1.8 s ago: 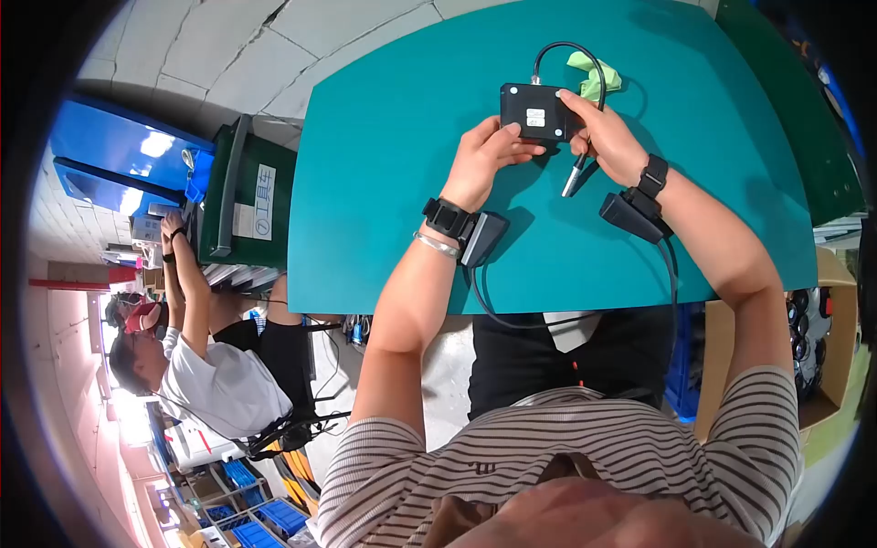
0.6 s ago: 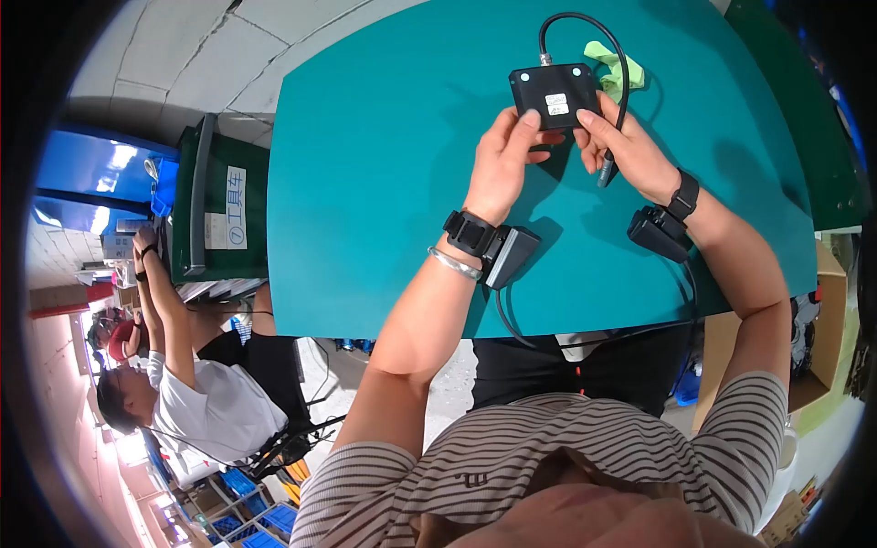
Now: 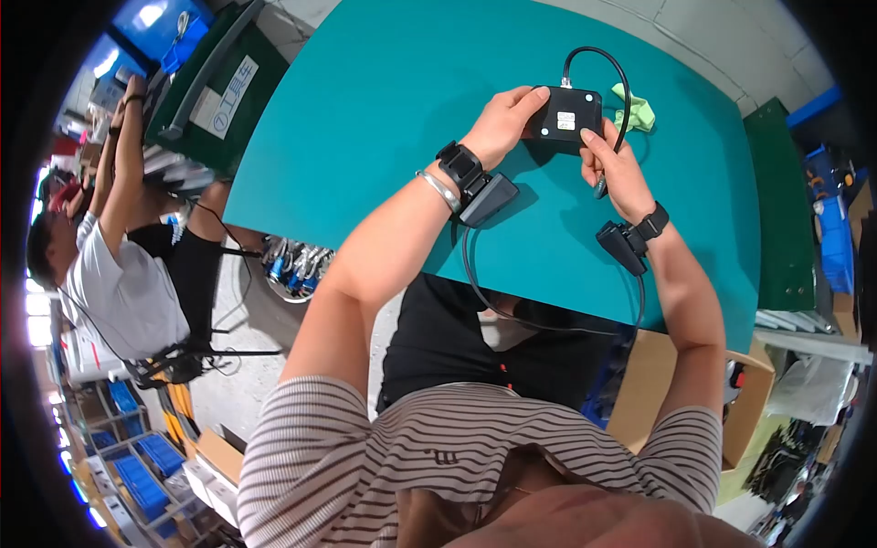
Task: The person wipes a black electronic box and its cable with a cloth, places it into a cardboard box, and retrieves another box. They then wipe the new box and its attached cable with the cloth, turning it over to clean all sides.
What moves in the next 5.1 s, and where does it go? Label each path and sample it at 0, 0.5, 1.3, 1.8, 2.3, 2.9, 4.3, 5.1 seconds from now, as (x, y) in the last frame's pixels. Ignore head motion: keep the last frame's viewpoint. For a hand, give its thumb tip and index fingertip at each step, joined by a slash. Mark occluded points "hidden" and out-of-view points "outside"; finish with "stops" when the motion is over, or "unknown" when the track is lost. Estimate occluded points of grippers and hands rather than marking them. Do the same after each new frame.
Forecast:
black electronic box with attached cable: (567, 115) (572, 117) (680, 129) (648, 137) (591, 145) (604, 147) (592, 122) (608, 115)
light green cloth: (633, 111) (633, 111) (630, 131) (652, 173) (595, 154) (575, 117) (609, 124) (609, 124)
left hand: (544, 89)/(555, 102) (544, 89)/(556, 108) (611, 138)/(611, 128) (629, 167)/(617, 156) (599, 170)/(588, 162) (568, 120)/(558, 117) (584, 128)/(571, 100) (568, 97)/(578, 122)
right hand: (584, 130)/(580, 133) (595, 129)/(584, 140) (689, 149)/(675, 150) (667, 153)/(646, 152) (614, 156)/(598, 159) (623, 163)/(605, 168) (638, 123)/(598, 134) (626, 126)/(625, 147)

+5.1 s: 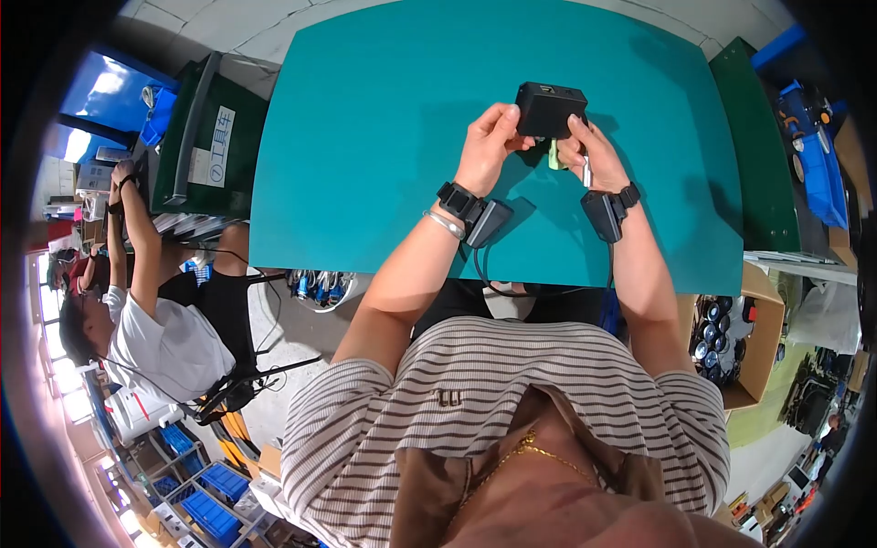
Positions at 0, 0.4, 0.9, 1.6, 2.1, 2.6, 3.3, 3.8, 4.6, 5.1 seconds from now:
black electronic box with attached cable: (551, 111) (546, 113) (541, 117) (525, 111) (483, 88) (461, 85) (467, 82) (478, 83) (524, 109) (536, 118)
left hand: (509, 107)/(525, 124) (513, 108)/(524, 120) (499, 101)/(509, 115) (509, 106)/(519, 102) (453, 86)/(480, 83) (432, 90)/(460, 86) (441, 89)/(468, 84) (455, 88)/(477, 84) (504, 102)/(519, 105) (515, 109)/(529, 115)
right hand: (570, 115)/(573, 134) (574, 110)/(573, 133) (569, 114)/(569, 132) (559, 124)/(546, 126) (626, 96)/(557, 92) (596, 102)/(547, 119) (618, 104)/(587, 102) (596, 102)/(582, 93) (567, 114)/(562, 121) (567, 110)/(562, 121)

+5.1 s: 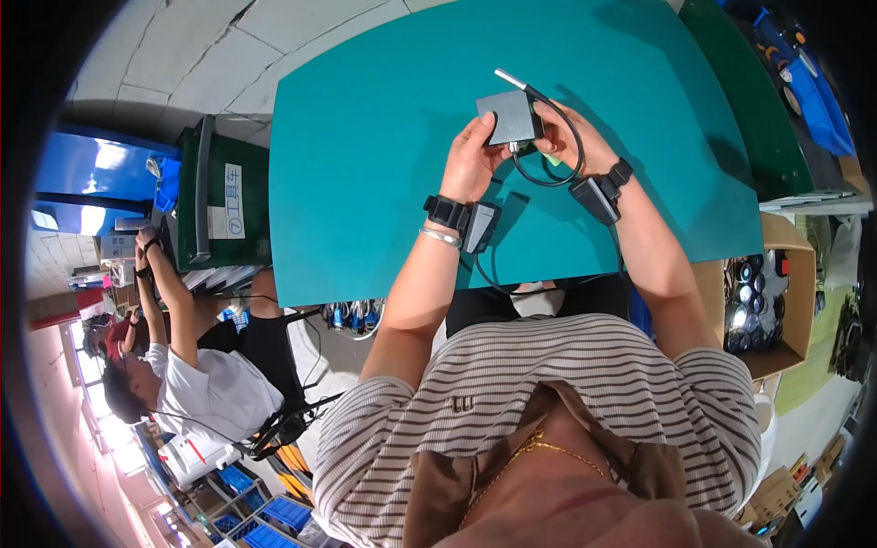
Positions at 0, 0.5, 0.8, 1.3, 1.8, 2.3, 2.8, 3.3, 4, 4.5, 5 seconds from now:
black electronic box with attached cable: (510, 118) (513, 119) (507, 117) (509, 123) (507, 125) (515, 110) (496, 102) (506, 101) (509, 117) stops
left hand: (487, 115)/(504, 117) (490, 114)/(508, 116) (466, 108)/(502, 113) (461, 111)/(477, 129) (469, 114)/(479, 130) (481, 119)/(488, 141) (469, 120)/(481, 126) (479, 117)/(486, 138) (473, 117)/(489, 131) (467, 116)/(482, 121) (490, 117)/(492, 110)
right hand: (537, 102)/(537, 114) (544, 102)/(530, 110) (543, 101)/(527, 103) (544, 105)/(524, 106) (540, 107)/(526, 113) (548, 95)/(539, 104) (536, 106)/(536, 124) (543, 102)/(536, 125) (545, 102)/(534, 132) (540, 102)/(517, 119) (542, 102)/(519, 106)

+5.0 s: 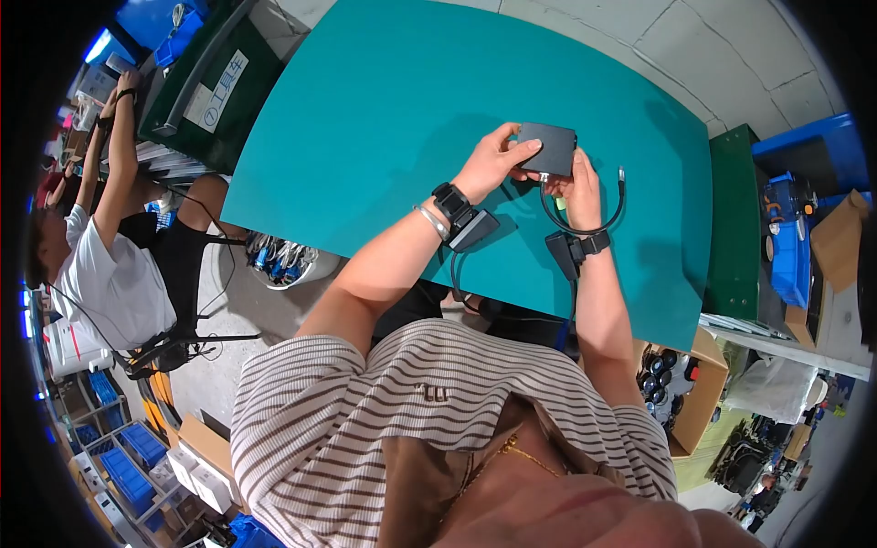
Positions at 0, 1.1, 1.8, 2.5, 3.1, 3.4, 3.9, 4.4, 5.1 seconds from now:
black electronic box with attached cable: (545, 149) (550, 147) (545, 152) (547, 152) (508, 113) (522, 117) (537, 136) (540, 144) (551, 144)
left hand: (539, 141)/(535, 135) (541, 148)/(532, 118) (540, 156)/(540, 128) (541, 158)/(542, 129) (500, 112)/(492, 96) (512, 122)/(502, 103) (536, 149)/(525, 126) (539, 147)/(529, 138) (546, 163)/(539, 129)
right hand: (583, 153)/(557, 145) (560, 159)/(565, 134) (558, 161)/(557, 140) (561, 161)/(557, 142) (553, 167)/(550, 142) (578, 154)/(559, 137) (567, 158)/(563, 146) (563, 159)/(567, 150) (581, 157)/(575, 153)

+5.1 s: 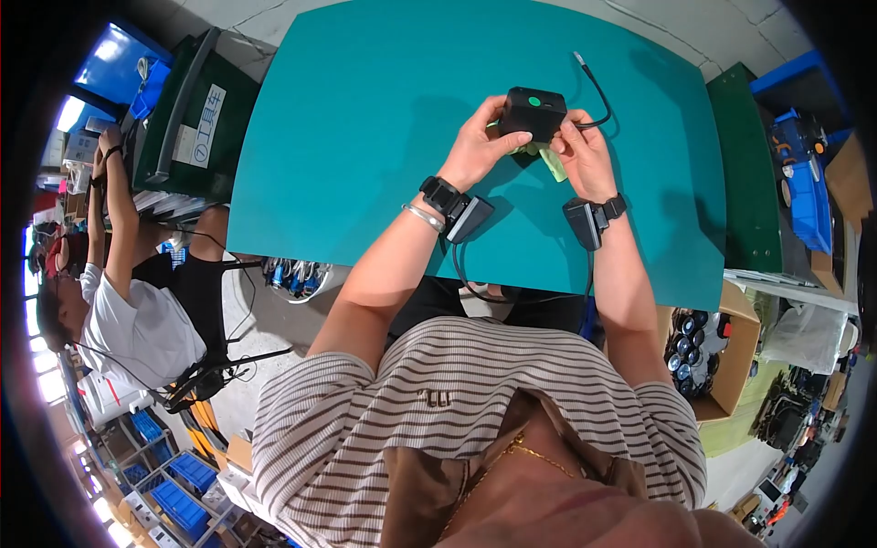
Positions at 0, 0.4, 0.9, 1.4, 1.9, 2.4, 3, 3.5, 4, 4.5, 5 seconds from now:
black electronic box with attached cable: (533, 115) (532, 122) (512, 117) (492, 106) (507, 115) (507, 127) (532, 145) (675, 321) (705, 374) (659, 375) (636, 383)
left hand: (530, 136)/(517, 102) (530, 134)/(526, 108) (512, 118)/(511, 108) (472, 89)/(494, 110) (494, 101)/(498, 120) (491, 108)/(498, 122) (515, 125)/(522, 133) (522, 138)/(529, 141) (539, 180)/(541, 177) (537, 193)/(533, 190) (540, 191)/(533, 189)
right hand: (567, 124)/(560, 120) (566, 124)/(560, 122) (604, 114)/(597, 107) (616, 118)/(621, 112) (617, 123)/(625, 110) (580, 123)/(582, 103) (520, 162)/(553, 157) (666, 333)/(681, 332) (704, 377)/(712, 376) (660, 376)/(667, 362) (638, 392)/(638, 376)

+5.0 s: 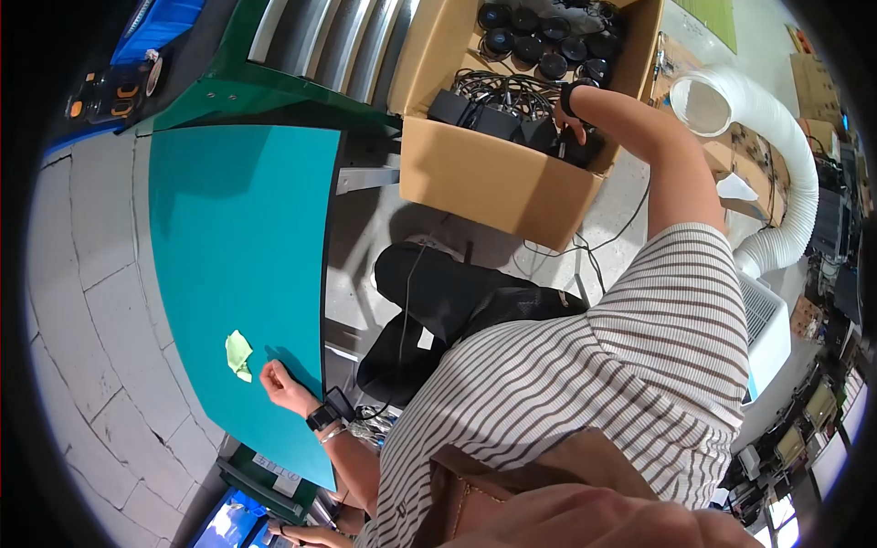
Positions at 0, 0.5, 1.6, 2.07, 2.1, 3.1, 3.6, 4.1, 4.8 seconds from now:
right hand: (587, 146)/(569, 130) (552, 139)/(554, 126) (555, 141)/(561, 126) (561, 147)/(554, 138) (561, 147)/(554, 138) (559, 139)/(544, 109) (557, 134)/(553, 121) (454, 120)/(457, 86) (457, 116)/(461, 101)

